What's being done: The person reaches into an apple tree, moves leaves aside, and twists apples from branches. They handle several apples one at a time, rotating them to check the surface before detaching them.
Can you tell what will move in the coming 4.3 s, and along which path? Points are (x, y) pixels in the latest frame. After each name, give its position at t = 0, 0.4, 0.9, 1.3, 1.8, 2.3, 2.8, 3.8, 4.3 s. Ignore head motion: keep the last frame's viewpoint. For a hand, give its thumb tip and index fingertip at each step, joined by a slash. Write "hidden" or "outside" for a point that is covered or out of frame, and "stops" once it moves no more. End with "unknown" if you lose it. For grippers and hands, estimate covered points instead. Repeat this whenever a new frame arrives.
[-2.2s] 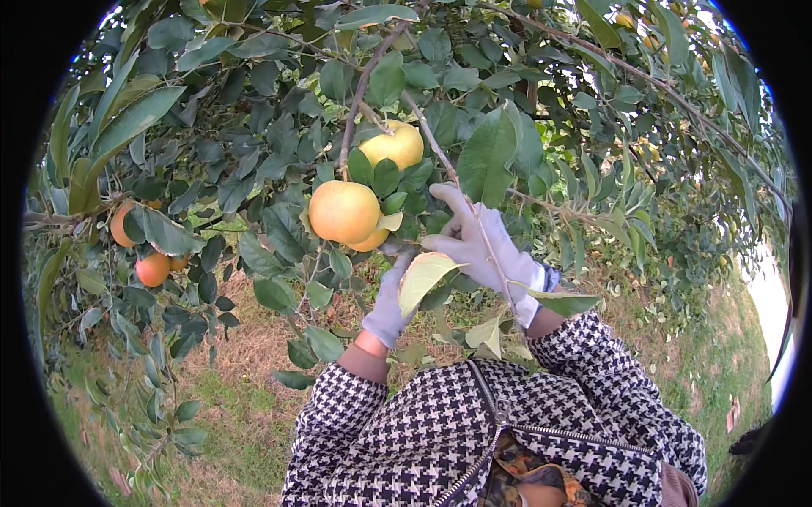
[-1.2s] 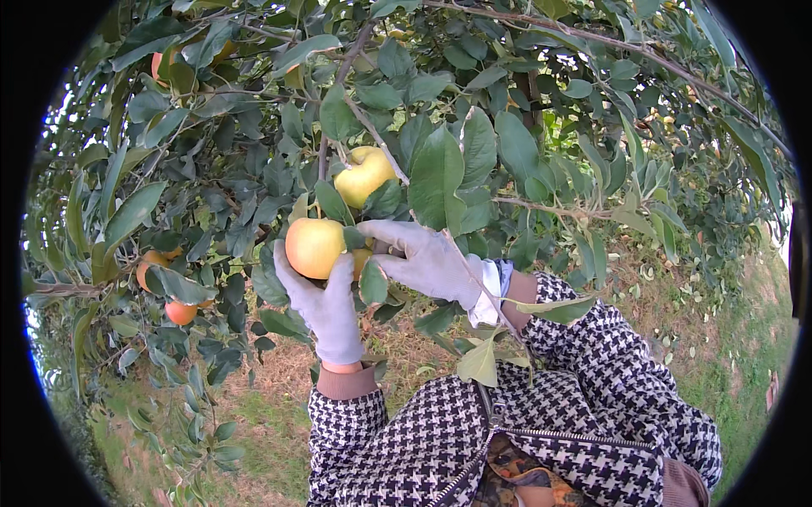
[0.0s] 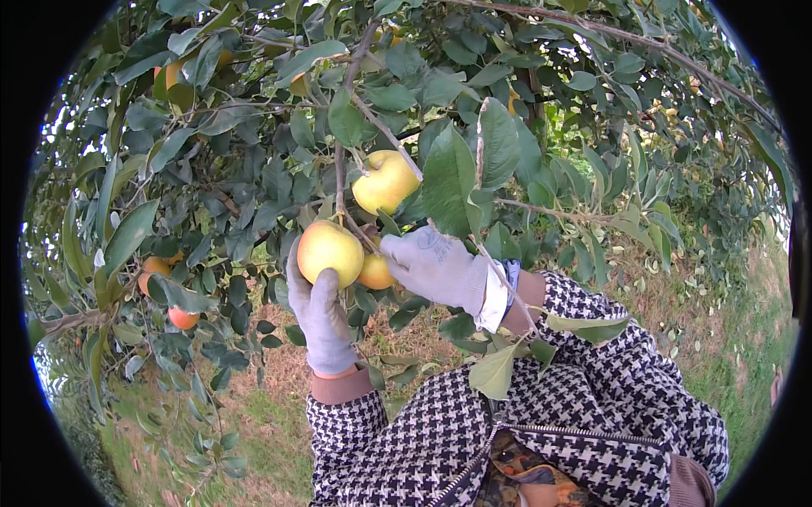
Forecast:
large yellow apple with red blush: (330, 253) (321, 255) (327, 256) (322, 256) (322, 254) (319, 253) (320, 254) (350, 252) (346, 244)
left hand: (328, 269)/(308, 233) (320, 270)/(298, 238) (320, 271)/(305, 237) (319, 274)/(299, 236) (303, 273)/(306, 236) (299, 271)/(303, 233) (301, 268)/(302, 238) (375, 298)/(316, 268) (328, 265)/(285, 241)
right hand: (387, 263)/(393, 256) (400, 331)/(391, 320) (412, 279)/(415, 272) (397, 325)/(389, 310) (401, 285)/(414, 281) (372, 232)/(360, 219) (400, 260)/(394, 239) (364, 297)/(361, 206) (376, 274)/(365, 203)

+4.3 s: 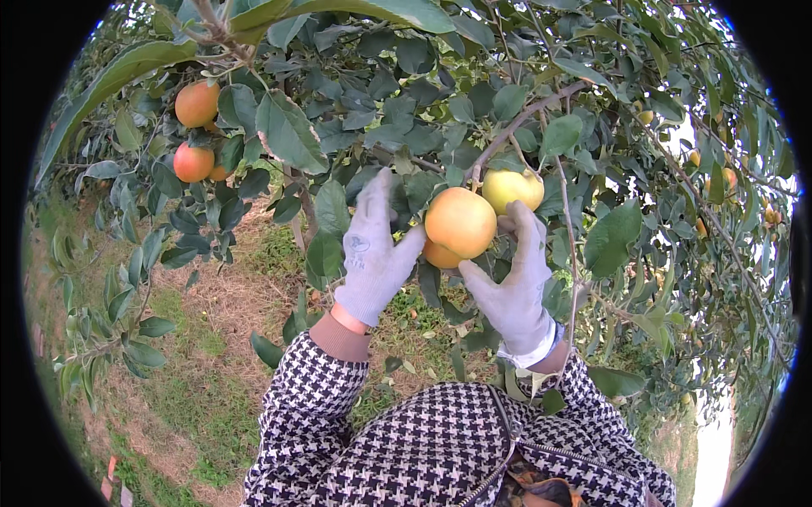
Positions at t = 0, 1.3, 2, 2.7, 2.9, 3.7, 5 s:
large yellow apple with red blush: (461, 222) (491, 243) (513, 235) (534, 221) (535, 225) (524, 224) (530, 226)
left hand: (414, 226)/(391, 175) (440, 226)/(441, 214) (452, 267)/(469, 224) (463, 178)/(483, 147) (479, 208)/(502, 198) (520, 173)/(524, 173) (478, 234)/(483, 222)
right hand: (463, 264)/(511, 204) (471, 280)/(509, 210) (491, 269)/(533, 201) (513, 254)/(554, 188) (514, 258)/(554, 192) (501, 259)/(540, 190) (509, 256)/(546, 194)

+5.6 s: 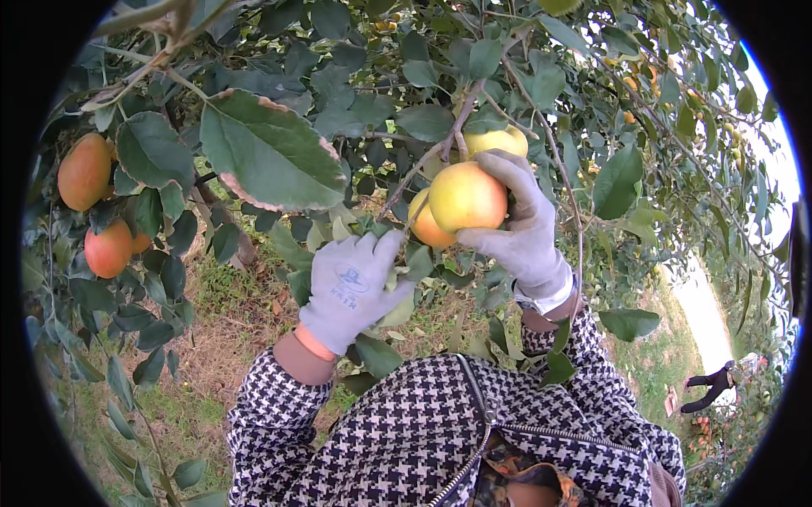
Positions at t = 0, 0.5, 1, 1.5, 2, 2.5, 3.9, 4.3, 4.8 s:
large yellow apple with red blush: (467, 199) (418, 206) (382, 204) (371, 207) (333, 212) (321, 209) (351, 226) (349, 213) (369, 209)
left hand: (399, 281)/(400, 238) (361, 273)/(356, 244) (327, 249)/(328, 221) (334, 247)/(329, 230) (317, 267)/(302, 228) (370, 250)/(274, 175) (369, 274)/(298, 193) (367, 261)/(282, 182) (379, 255)/(300, 174)
right hand: (458, 240)/(479, 162) (419, 247)/(440, 166) (396, 243)/(414, 165) (387, 246)/(403, 164) (444, 208)/(452, 177) (417, 210)/(415, 181) (387, 147)/(371, 131) (387, 171)/(370, 170) (386, 195)/(380, 163)

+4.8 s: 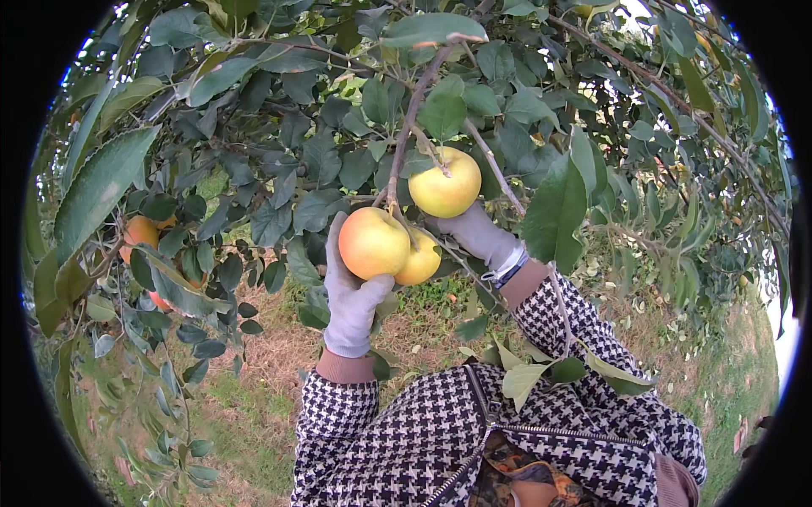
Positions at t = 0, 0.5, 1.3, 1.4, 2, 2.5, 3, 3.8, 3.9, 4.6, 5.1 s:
large yellow apple with red blush: (374, 243) (384, 244) (386, 259) stops
left hand: (393, 277)/(343, 215) (406, 280)/(359, 213) (429, 146)/(438, 145) (429, 163)/(437, 162) (416, 122)/(420, 124) (416, 141)/(425, 137) (422, 164)/(430, 158) (408, 174)/(419, 161) (407, 173)/(417, 160) (418, 147)/(438, 153) (406, 170)/(419, 167)
right hand: (430, 223)/(423, 195) (433, 180)/(410, 181) (435, 248)/(426, 231) (448, 249)/(435, 239) (457, 257)/(446, 254) (463, 263)/(452, 258) (461, 266)/(450, 266) (454, 269)/(445, 271) stops

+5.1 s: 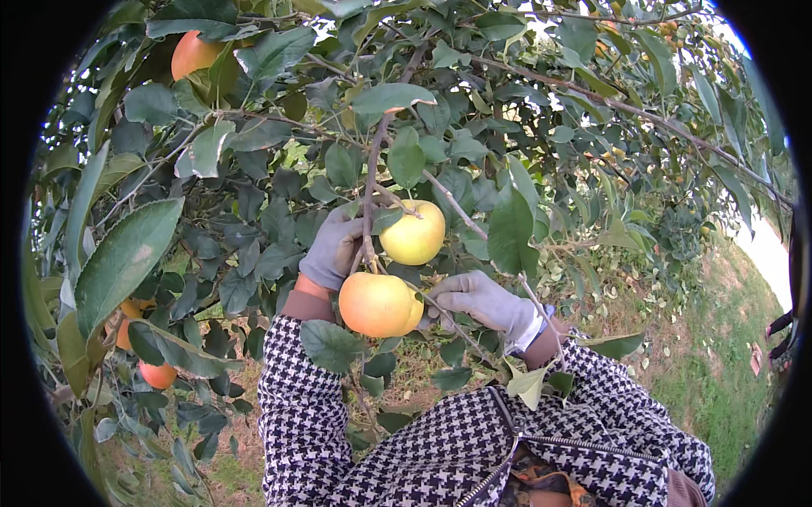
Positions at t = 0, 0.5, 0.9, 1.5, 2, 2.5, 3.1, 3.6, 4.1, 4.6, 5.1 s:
left hand: (373, 214)/(384, 209) (377, 217)/(378, 187) (374, 227)/(371, 217) (388, 242)/(389, 230) (476, 414)/(484, 397) (338, 378)/(331, 355) (368, 356)/(366, 349) (345, 299)/(332, 286) (346, 352)/(340, 350) (323, 372)/(306, 354) (233, 161)/(228, 147)
right hand: (439, 303)/(426, 305) (430, 305)/(418, 305) (427, 303)/(415, 302) (429, 306)/(414, 305) (451, 249)/(454, 226) (441, 280)/(439, 270) (452, 307)/(444, 285) (459, 293)/(453, 278) (490, 264)/(483, 257) (525, 223)/(518, 208) (300, 39)/(299, 21)

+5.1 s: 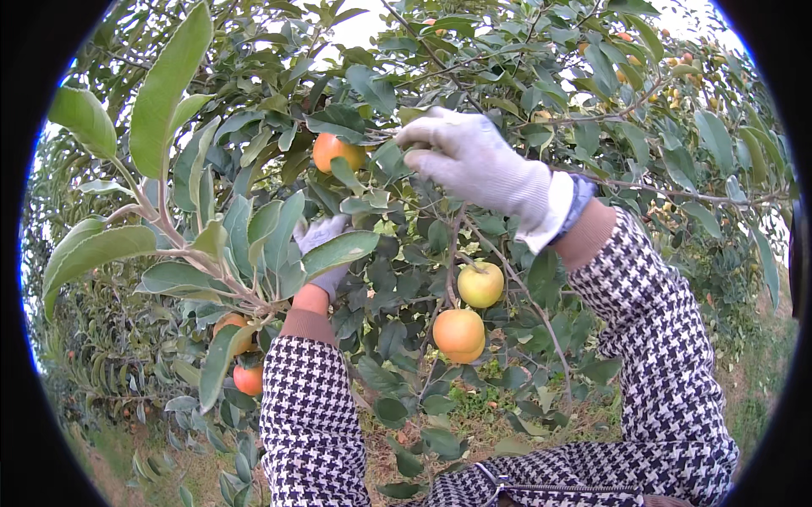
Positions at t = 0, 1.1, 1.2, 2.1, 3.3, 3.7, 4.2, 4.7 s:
left hand: (341, 231)/(336, 219) (314, 224)/(310, 205) (317, 227)/(312, 209) (309, 254)/(309, 246) (369, 142)/(373, 132) (345, 179)/(342, 174) (340, 199)/(327, 147) (316, 195)/(320, 187)
right hand: (407, 161)/(403, 144) (426, 204)/(419, 197) (430, 207)/(429, 205) (351, 241)/(343, 241) (386, 123)/(376, 113) (373, 162)/(367, 154) (371, 163)/(355, 148) (368, 125)/(362, 123)

